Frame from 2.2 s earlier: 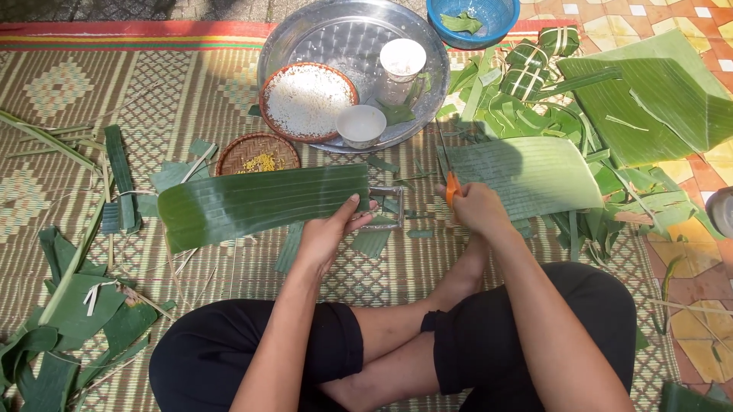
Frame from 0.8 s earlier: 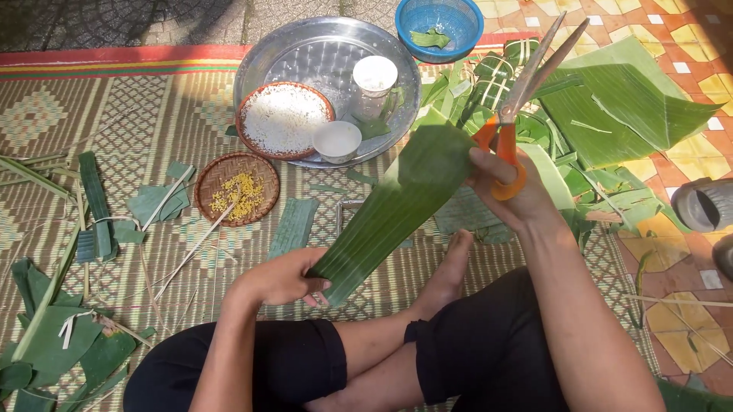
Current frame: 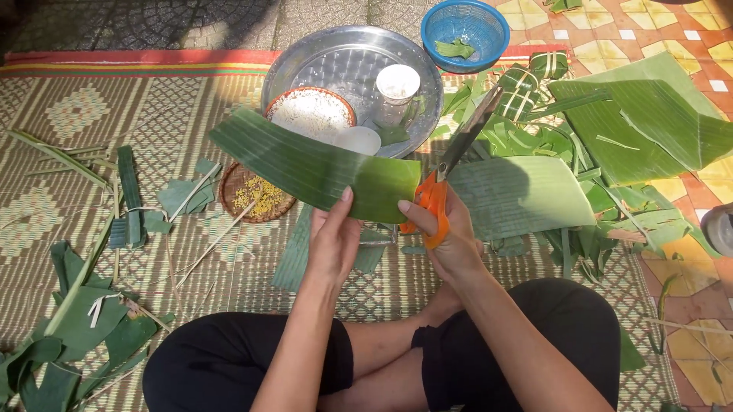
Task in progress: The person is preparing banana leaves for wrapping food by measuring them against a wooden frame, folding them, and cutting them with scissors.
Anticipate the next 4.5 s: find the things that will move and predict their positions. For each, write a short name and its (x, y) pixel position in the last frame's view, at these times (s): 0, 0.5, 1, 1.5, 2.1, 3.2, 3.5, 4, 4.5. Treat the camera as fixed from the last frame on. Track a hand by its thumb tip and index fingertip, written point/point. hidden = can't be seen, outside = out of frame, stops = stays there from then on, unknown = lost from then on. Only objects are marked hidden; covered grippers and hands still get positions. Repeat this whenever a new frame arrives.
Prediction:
narrow banana leaf strip: (315, 169) (324, 191) (255, 197) (285, 201) (286, 205) (283, 204) (283, 204) (286, 208) (288, 209)
orange-handled scissors: (441, 174) (427, 180) (391, 227) (382, 228) stops
left hand: (345, 194)/(347, 176) (345, 190)/(342, 151) (318, 186)/(268, 144) (324, 194)/(278, 155) (326, 196)/(279, 157) (323, 194)/(277, 160) (323, 189)/(312, 155) (329, 200)/(285, 161) (328, 199)/(310, 161)
right hand: (397, 203)/(417, 191) (397, 218)/(407, 198) (369, 241)/(378, 246) (367, 245)/(377, 245) (367, 244)/(377, 246) (364, 244)/(375, 251) (365, 243)/(375, 252) stops

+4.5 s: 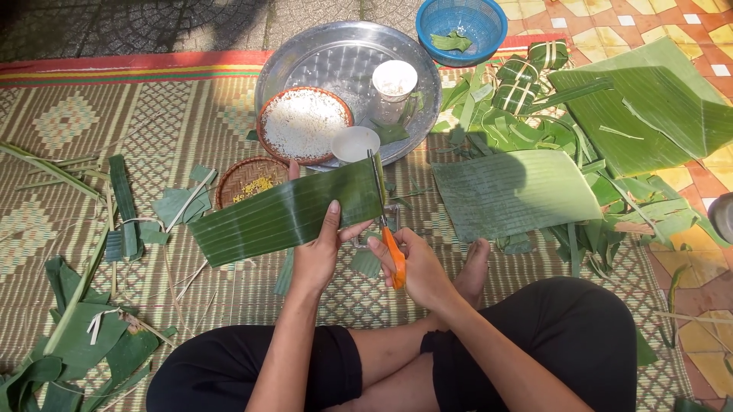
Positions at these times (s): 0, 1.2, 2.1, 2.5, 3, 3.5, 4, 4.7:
narrow banana leaf strip: (289, 214) (321, 202) (427, 231) (473, 188) (453, 184) (418, 205) (403, 243) (409, 233)
orange-handled scissors: (385, 227) (437, 213) (445, 230) stops
square wooden frame: (387, 220) (387, 220) (387, 220) (369, 225) (349, 198) (320, 204) (350, 259) (399, 338)
left hand: (329, 202)/(309, 163) (368, 252)/(378, 223) (369, 259)/(404, 220) (358, 238)/(340, 219) (353, 224)/(332, 212) (335, 217)/(306, 201) (325, 224)/(303, 193) (365, 233)/(338, 201)
right hand: (371, 241)/(381, 252) (432, 228)/(456, 223) (461, 208)/(467, 195) (537, 176)/(542, 160) (529, 181)/(538, 167) (481, 221)/(484, 209) (457, 282)/(453, 259) (451, 296)/(445, 275)

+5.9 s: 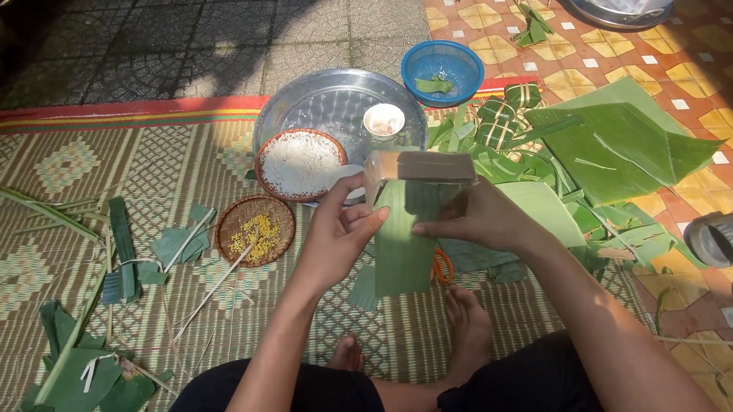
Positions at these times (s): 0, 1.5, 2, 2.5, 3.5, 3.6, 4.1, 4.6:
narrow banana leaf strip: (407, 229) (409, 248) (404, 264) (406, 271) (417, 268) (414, 271) (421, 281) (421, 267)
square wooden frame: (419, 185) (429, 193) (431, 188) (428, 195) (432, 197) (434, 200) (440, 207) (432, 202)
left hand: (383, 210)/(377, 179) (418, 260)/(411, 226) (414, 264)/(408, 238) (417, 280)/(433, 253) (419, 272)/(420, 266) (420, 272)/(423, 269) (423, 275)/(429, 253) (419, 253)/(420, 247)
right hand: (427, 236)/(427, 190) (446, 206)/(455, 199) (449, 194)/(450, 159) (449, 195)/(449, 161) (440, 214)/(427, 211) (432, 229)/(426, 226) (446, 242)/(421, 245) (434, 217)/(426, 221)

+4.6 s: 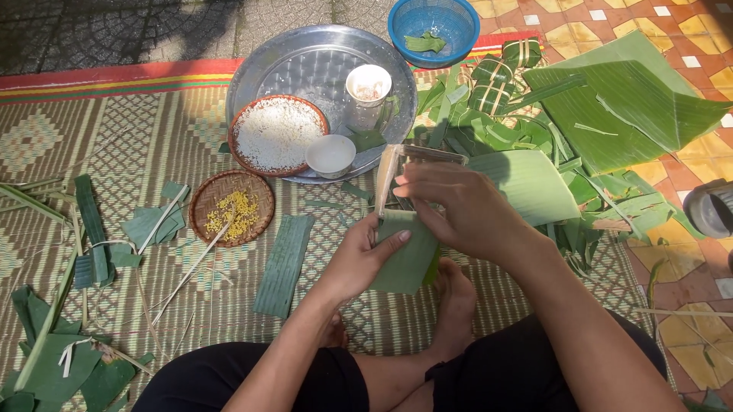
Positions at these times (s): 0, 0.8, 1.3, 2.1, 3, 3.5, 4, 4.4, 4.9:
narrow banana leaf strip: (407, 252) (386, 251) (381, 255) (391, 255) stops
square wooden frame: (418, 181) (399, 167) (393, 175) (399, 173) stops
left hand: (406, 237)/(407, 229) (395, 212)/(389, 207) (386, 231)/(398, 198) (390, 220)/(404, 220) (382, 224)/(399, 220) (388, 222)/(405, 226) (387, 227)/(400, 227) (389, 230)/(402, 230) (392, 238)/(402, 226)
right hand: (419, 198)/(411, 202) (428, 168)/(430, 138) (423, 178)/(421, 140) (429, 169)/(429, 138) (431, 167)/(431, 139) stops

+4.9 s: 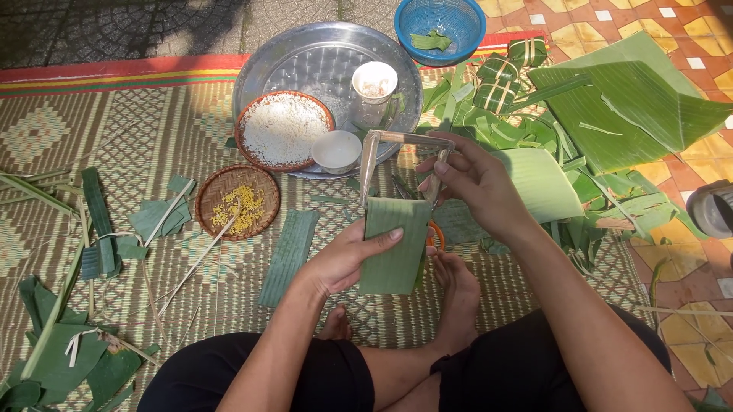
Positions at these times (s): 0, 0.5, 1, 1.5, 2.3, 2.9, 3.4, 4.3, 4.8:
narrow banana leaf strip: (394, 246) (414, 257) (430, 229) (400, 259) (411, 228) (414, 227) (363, 232) (305, 248) (305, 248)
square wooden frame: (404, 169) (413, 165) (407, 186) (403, 182) (389, 175) (305, 201) (228, 224) (283, 159) (362, 157)
left hand: (396, 234)/(405, 223) (371, 192)/(410, 189) (378, 213)/(397, 202) (364, 228)/(386, 209) (373, 199)/(365, 178) (295, 208)/(283, 203) (203, 235)/(200, 231) (245, 178)/(248, 156) (355, 182)/(334, 157)
right hand: (439, 166)/(433, 133) (452, 155)/(439, 134) (447, 181)/(434, 177) (436, 172)/(427, 156) (400, 212)/(407, 217) (440, 231)/(430, 229) (385, 234)/(378, 219) (316, 245)/(322, 256) (389, 182)/(386, 169)

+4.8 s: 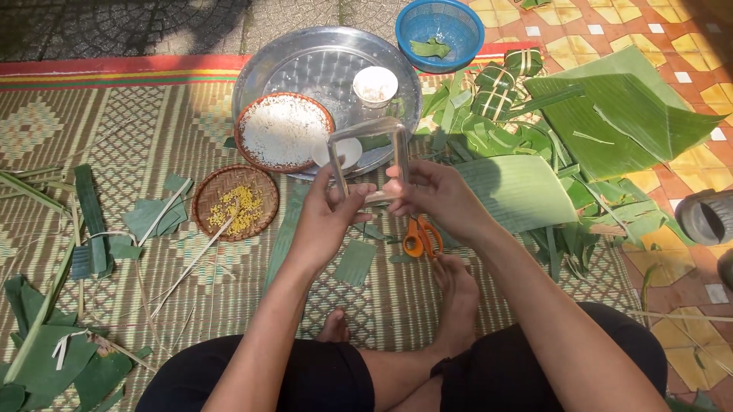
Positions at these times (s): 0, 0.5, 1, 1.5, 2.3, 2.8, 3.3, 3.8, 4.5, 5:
square wooden frame: (369, 162) (338, 151) (324, 151) (377, 162) (420, 192) (346, 124) (392, 121) (403, 125) (385, 117) (396, 125)
wide pale banana leaf piece: (515, 192) (515, 192) (509, 123) (468, 97) (423, 155) (506, 214) (444, 219) (443, 227) (422, 203) (437, 206)
left hand: (363, 188)/(340, 161) (329, 173)/(308, 156) (328, 183)/(328, 181) (361, 184)/(388, 179) (391, 210)/(397, 208) (332, 147)/(326, 127) (356, 161)/(359, 137) (378, 179)/(353, 115) (364, 175)/(333, 116) (375, 179)/(345, 116)
right hand: (396, 187)/(392, 174) (458, 200)/(450, 161) (526, 100)/(540, 95) (538, 146)/(522, 141) (458, 151)/(460, 99) (509, 145)/(502, 146) (433, 161)/(423, 151) (433, 159)/(420, 145) (446, 167)/(452, 140) (441, 167)/(442, 153)

